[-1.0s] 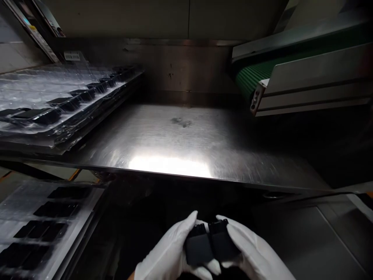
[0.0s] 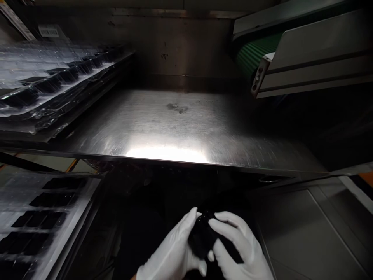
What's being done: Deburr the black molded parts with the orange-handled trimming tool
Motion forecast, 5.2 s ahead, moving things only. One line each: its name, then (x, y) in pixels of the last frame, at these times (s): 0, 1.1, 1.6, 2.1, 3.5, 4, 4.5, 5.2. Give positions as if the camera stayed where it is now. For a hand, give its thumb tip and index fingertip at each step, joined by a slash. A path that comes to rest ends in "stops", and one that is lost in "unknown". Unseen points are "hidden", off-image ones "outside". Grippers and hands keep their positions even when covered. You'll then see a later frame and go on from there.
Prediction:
black molded plastic part: (200, 237) (197, 233) (194, 237) (195, 237) hidden hidden (174, 219) (177, 220)
black molded plastic part: (224, 240) (224, 230) (224, 236) (216, 230) (245, 139) stops
orange-handled tool with a thin metal tip: outside outside outside outside outside hidden (321, 144) (213, 242)
left hand: (194, 208)/(211, 226) (188, 208)/(204, 223) (211, 242)/(207, 226) (209, 234)/(199, 214) unknown
right hand: (217, 238)/(209, 225) (218, 233)/(223, 211) (217, 237)/(224, 215) (211, 229)/(214, 216) (372, 76)/outside outside unknown

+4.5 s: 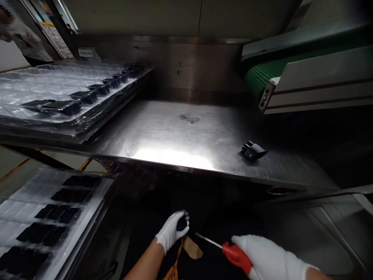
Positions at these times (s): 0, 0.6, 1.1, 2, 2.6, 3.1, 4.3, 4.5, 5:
orange-handled tool with a thin metal tip: (327, 160) (222, 250) (220, 250) (221, 246) (220, 252) (223, 244) (223, 242) (223, 239) (220, 239)
left hand: (186, 211)/(186, 213) (188, 215)/(188, 219) (192, 221)/(188, 218) (181, 206)/(186, 219) unknown

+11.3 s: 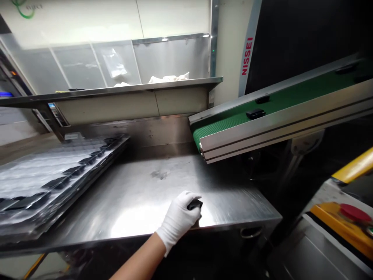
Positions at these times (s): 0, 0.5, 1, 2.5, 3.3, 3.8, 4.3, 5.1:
black molded plastic part: (195, 205) outside outside outside outside outside outside outside
left hand: (197, 209)/(203, 199) outside outside outside outside outside outside outside

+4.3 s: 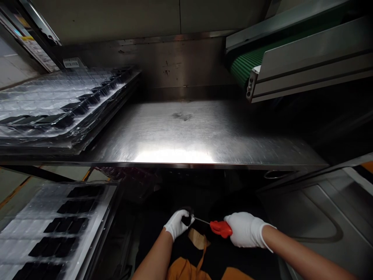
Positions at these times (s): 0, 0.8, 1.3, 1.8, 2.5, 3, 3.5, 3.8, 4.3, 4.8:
black molded plastic part: (187, 218) (189, 213) (191, 214) (190, 214) (196, 219) (192, 215) (188, 214) (185, 213) (186, 207) (195, 236)
orange-handled tool with a thin metal tip: (220, 228) (222, 227) (220, 229) (221, 228) (223, 223) (223, 225) (223, 229) (219, 236) (228, 221) (240, 230)
left hand: (189, 215)/(187, 210) (196, 217)/(190, 207) (197, 223)/(197, 216) (194, 221)/(195, 214) (195, 224)/(200, 208) (192, 220)/(198, 210) (194, 216)/(193, 209) (188, 207)/(186, 205) (191, 210)/(190, 204) (206, 253)/(204, 219)
right hand: (237, 241)/(231, 233) (240, 240)/(233, 232) (239, 242)/(232, 233) (240, 240)/(233, 231) (244, 239)/(239, 233) (242, 239)/(236, 234) (241, 243)/(234, 236) (239, 248)/(232, 238) (243, 232)/(230, 225) (252, 237)/(234, 210)

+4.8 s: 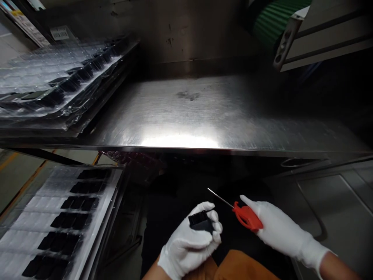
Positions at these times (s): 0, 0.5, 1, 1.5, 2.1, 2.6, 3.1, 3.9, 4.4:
black molded plastic part: (200, 222) (202, 224) (185, 208) (196, 228) (200, 237) (200, 242) (203, 240) (205, 246) (199, 246)
orange-handled tool with a thin metal tip: (246, 216) (248, 221) (258, 246) (254, 221) (247, 224) stops
left hand: (212, 241)/(210, 206) (219, 234)/(214, 208) (197, 209)/(190, 198) (204, 234)/(210, 215) (213, 268)/(224, 231) outside/(225, 237) (215, 247)/(222, 240) (207, 238)/(226, 235) outside/(221, 245)
right hand: (259, 224)/(240, 197) (258, 230)/(238, 202) (272, 254)/(244, 221) (268, 228)/(248, 201) (262, 230)/(242, 206) stops

